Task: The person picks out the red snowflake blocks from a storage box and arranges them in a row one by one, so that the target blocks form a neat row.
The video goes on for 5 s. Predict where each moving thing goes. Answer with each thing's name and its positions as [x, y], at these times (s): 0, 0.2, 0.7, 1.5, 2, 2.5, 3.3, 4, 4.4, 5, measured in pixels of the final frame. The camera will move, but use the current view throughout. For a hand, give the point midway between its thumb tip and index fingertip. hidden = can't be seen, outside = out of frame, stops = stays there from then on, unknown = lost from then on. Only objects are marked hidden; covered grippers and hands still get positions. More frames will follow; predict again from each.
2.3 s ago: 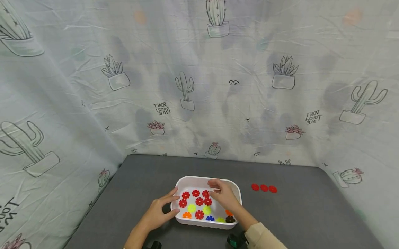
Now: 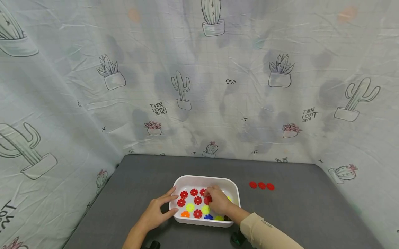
red snowflake block: [207, 201] [207, 200] [206, 198] [208, 188] [224, 184] [248, 181] [279, 183] stops
right hand: [204, 204] [203, 203] [203, 200] [206, 190] [223, 186] [248, 183] [280, 186] [282, 186] [281, 185] [256, 176]

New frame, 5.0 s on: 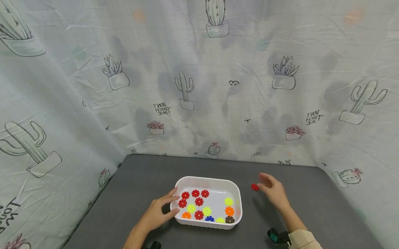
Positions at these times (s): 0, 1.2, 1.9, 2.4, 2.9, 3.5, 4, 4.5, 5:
red snowflake block: [199, 215] [199, 215] [199, 215] [199, 215] [199, 214] [198, 215] [198, 215] [197, 211] [198, 200]
right hand: [258, 180] [200, 194] [194, 210] [194, 216] [195, 217] [192, 219] [192, 218] [193, 214] [195, 201]

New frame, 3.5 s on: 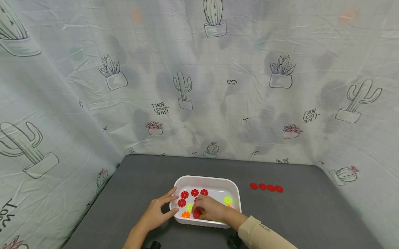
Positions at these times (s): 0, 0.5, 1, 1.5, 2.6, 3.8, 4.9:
red snowflake block: [197, 214] [197, 214] [196, 210] [197, 200] [240, 184] [289, 188] [286, 190]
right hand: [192, 218] [192, 218] [192, 214] [194, 201] [239, 184] [289, 189] [291, 190]

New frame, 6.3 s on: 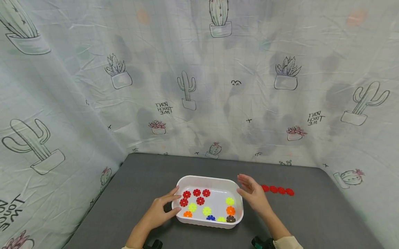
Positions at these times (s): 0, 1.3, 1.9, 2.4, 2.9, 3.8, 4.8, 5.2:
red snowflake block: [200, 201] [200, 201] [200, 201] [199, 200] [199, 200] [198, 195] [217, 183] [237, 180]
right hand: [236, 184] [196, 197] [197, 202] [195, 203] [194, 204] [196, 196] [216, 184] [237, 182]

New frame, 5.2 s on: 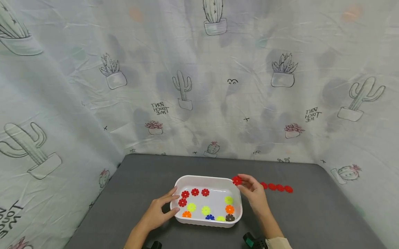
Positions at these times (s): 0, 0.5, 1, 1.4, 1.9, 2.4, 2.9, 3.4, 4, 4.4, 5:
red snowflake block: [237, 181] [255, 183] [257, 191] stops
right hand: [236, 182] [256, 185] [257, 190] [257, 193] [257, 192] [258, 191] [258, 188] [253, 185] [237, 183] [217, 182] [202, 185]

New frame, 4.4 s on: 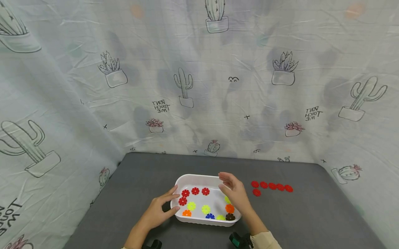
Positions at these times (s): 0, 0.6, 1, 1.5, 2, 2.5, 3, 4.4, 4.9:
red snowflake block: [205, 192] [205, 192] [205, 192] [205, 191] [205, 194] [204, 193] [202, 192] [224, 179] [245, 182]
right hand: [217, 181] [202, 183] [203, 189] [203, 192] [202, 196] [199, 197] [199, 194] [223, 181] [245, 184]

